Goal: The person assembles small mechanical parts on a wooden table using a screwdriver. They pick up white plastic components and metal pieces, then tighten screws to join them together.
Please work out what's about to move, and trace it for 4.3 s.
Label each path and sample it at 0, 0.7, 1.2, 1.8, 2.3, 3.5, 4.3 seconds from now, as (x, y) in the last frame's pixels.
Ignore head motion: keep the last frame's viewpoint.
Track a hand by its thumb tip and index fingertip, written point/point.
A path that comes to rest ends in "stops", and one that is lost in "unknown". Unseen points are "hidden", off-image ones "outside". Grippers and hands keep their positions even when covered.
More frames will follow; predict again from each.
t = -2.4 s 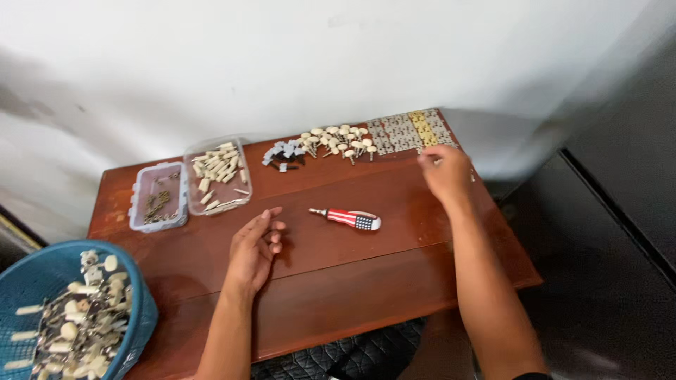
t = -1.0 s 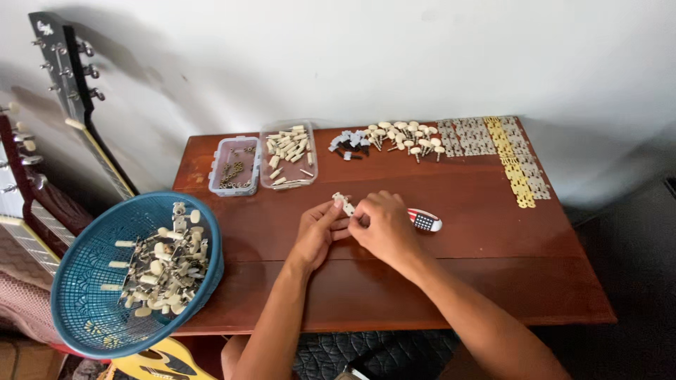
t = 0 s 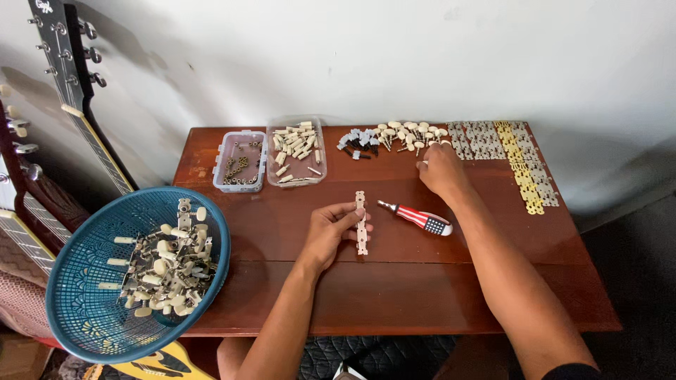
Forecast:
silver tuner base plate: (361, 223) (360, 222) (357, 227) (359, 226) (355, 225) (345, 221) (340, 207)
tuning key with cream knob: hidden (369, 196) (372, 204) hidden hidden (359, 206) (353, 189)
left hand: (366, 210)/(367, 203) (368, 208)/(366, 205) (368, 213)/(366, 209) (358, 205)/(364, 205) (356, 200)/(358, 198) (345, 201)/(351, 207) (341, 198)/(341, 189)
right hand: (418, 166)/(427, 161) (364, 201)/(362, 194) (365, 208)/(357, 205) (357, 208)/(362, 206) (358, 204)/(356, 200) (321, 164)/(322, 162) (328, 140)/(326, 130)

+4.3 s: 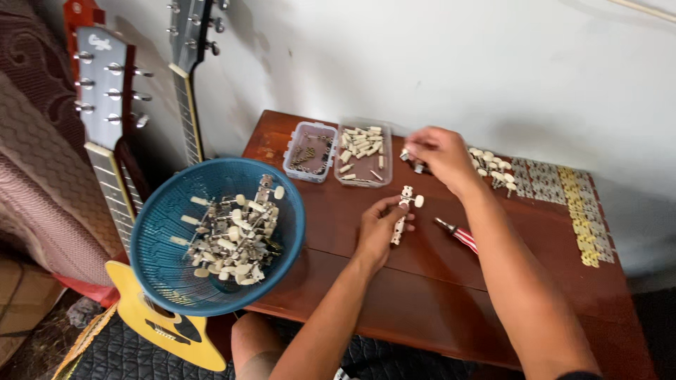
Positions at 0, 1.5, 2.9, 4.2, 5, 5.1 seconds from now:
silver tuner base plate: (401, 215) (411, 237) (415, 241) stops
tuning key with cream knob: (418, 201) (429, 224) (435, 231) stops
left hand: (406, 207)/(405, 198) (420, 226)/(419, 215) (421, 232)/(425, 223) (427, 231)/(428, 220) (428, 227)/(426, 220) (428, 222)/(426, 218)
right hand: (409, 149)/(408, 139) (452, 203)/(446, 198) (367, 161)/(365, 162) (432, 224)/(429, 218) (427, 223)/(429, 210) (428, 224)/(429, 211)

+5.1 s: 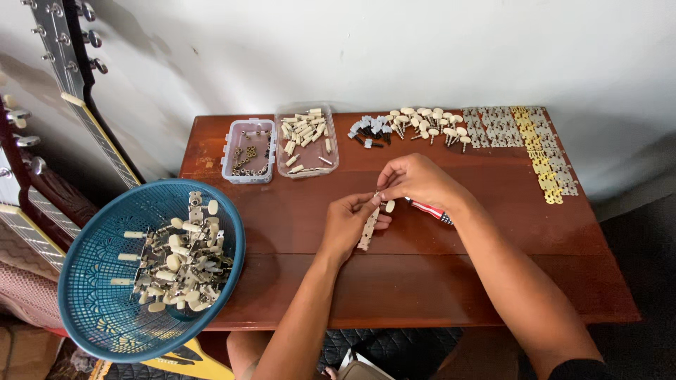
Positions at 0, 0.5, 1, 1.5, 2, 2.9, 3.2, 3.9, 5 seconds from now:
silver tuner base plate: (371, 223) (358, 216) (360, 215) (358, 218) (357, 219) (366, 224) (368, 224) (368, 223) hidden
tuning key with cream knob: (390, 206) (372, 199) (376, 211) (370, 217) (367, 218) (384, 207) (387, 209) (385, 209) hidden
left hand: (377, 199)/(377, 195) (361, 192)/(365, 187) (367, 197)/(372, 184) (361, 202)/(368, 193) (359, 203)/(364, 194) (377, 197)/(375, 196) (380, 198)/(377, 196) (387, 202)/(383, 198) (378, 201)/(378, 202)
right hand: (379, 201)/(378, 187) (380, 189)/(375, 179) (378, 199)/(377, 193) (381, 195)/(379, 207) (377, 192)/(382, 211) (384, 183)/(375, 206) (381, 195)/(379, 210) (380, 192)/(377, 189) (257, 160)/(263, 159)

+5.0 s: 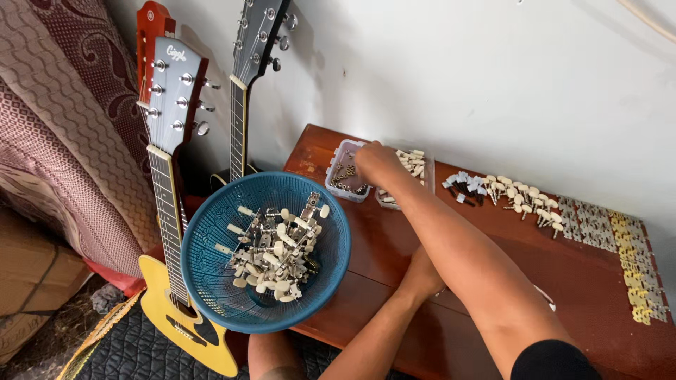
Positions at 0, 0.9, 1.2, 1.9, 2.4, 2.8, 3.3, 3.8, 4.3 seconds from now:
American flag screwdriver: (544, 298) (544, 298) (544, 298) hidden hidden (513, 280) (522, 277) stops
left hand: (459, 258)/(455, 259) (460, 261)/(459, 259) (471, 262)/(469, 255) stops
right hand: (358, 181)/(363, 182) (370, 169)/(372, 167) (452, 215)/(449, 209) (477, 259)/(472, 245) (482, 258)/(479, 253) (517, 298)/(523, 277) (521, 284)/(525, 268) stops

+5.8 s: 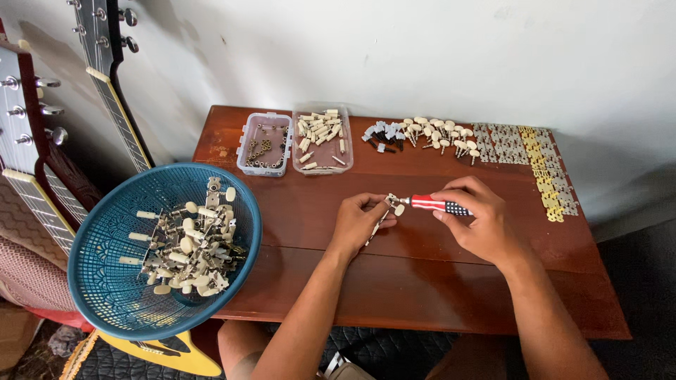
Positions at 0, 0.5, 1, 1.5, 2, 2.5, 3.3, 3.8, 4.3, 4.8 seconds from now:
American flag screwdriver: (435, 205) (406, 192) (399, 183) (399, 183) (398, 186) (399, 188) (402, 189) (405, 181) (406, 182) (400, 183)
right hand: (436, 212)/(434, 199) (412, 196)/(406, 188) (406, 186)/(397, 161) (399, 181)/(402, 165) (395, 181)/(407, 172) (410, 193)/(400, 185) (404, 193)/(398, 188) (399, 178)/(412, 164) (392, 192)/(401, 172) (404, 191)/(394, 177)

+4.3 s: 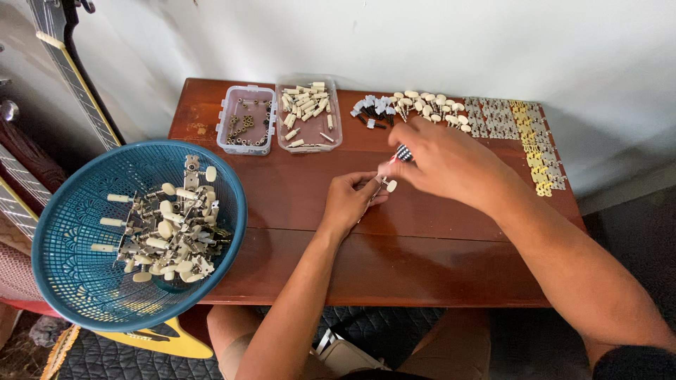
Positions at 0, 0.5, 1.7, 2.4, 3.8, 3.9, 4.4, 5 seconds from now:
right hand: (385, 168)/(394, 146) (398, 166)/(387, 151) (383, 146)/(403, 129) (389, 158)/(394, 120) (393, 149)/(398, 127) (385, 143)/(402, 123) (388, 150)/(398, 131) (391, 152)/(397, 128)

